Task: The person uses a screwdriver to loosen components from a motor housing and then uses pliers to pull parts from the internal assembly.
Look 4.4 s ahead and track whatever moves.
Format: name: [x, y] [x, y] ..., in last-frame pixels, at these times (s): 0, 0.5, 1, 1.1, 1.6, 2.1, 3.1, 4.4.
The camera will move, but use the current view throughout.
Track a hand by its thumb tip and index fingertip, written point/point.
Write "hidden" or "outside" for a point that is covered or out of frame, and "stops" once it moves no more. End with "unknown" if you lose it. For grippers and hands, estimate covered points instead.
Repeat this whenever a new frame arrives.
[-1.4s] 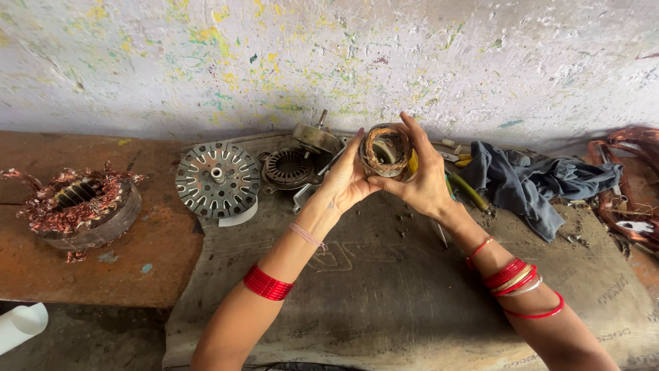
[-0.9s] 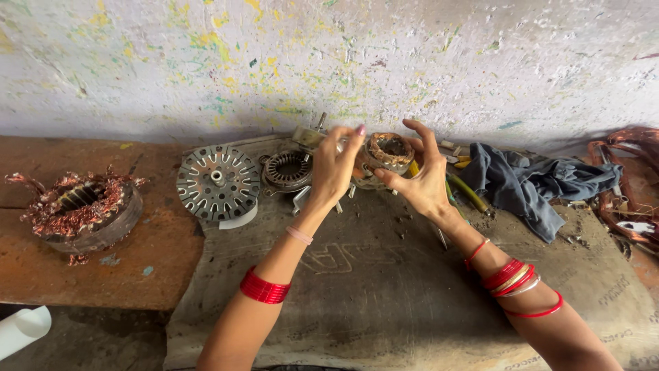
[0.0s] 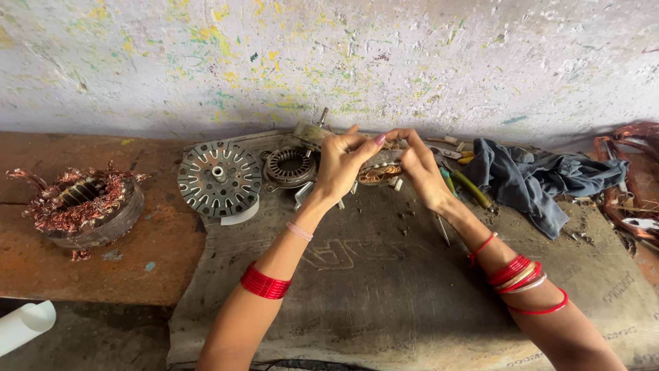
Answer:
small motor stator with copper windings: [381, 165] [376, 159] [388, 158] [389, 157] [404, 149] [386, 141] [387, 137] [390, 148]
left hand: [381, 139]/[377, 158] [360, 129]/[366, 139] [368, 135]/[377, 141] [370, 137]/[379, 142] [378, 141]/[397, 134] [351, 129]/[388, 128] [338, 122]/[383, 125] [370, 141]/[378, 135]
right hand: [404, 154]/[387, 139] [385, 157]/[400, 140] [401, 146]/[405, 144] [403, 145]/[404, 142] [405, 147]/[401, 137] [404, 141]/[410, 128] [415, 138]/[416, 139] [378, 172]/[404, 121]

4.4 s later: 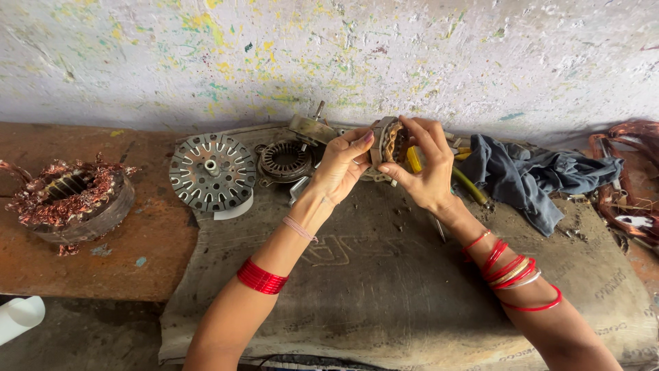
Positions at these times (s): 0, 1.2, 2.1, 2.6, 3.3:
small motor stator with copper windings: [388, 144] [381, 146] [369, 143] [372, 145] [374, 147]
left hand: [368, 137]/[376, 130] [358, 127]/[365, 137] [341, 123]/[353, 129] [348, 126]/[356, 133] [347, 126]/[356, 135]
right hand: [376, 169]/[403, 117] [380, 176]/[407, 120] [378, 162]/[389, 124] [397, 143]/[399, 135] [407, 135]/[401, 142]

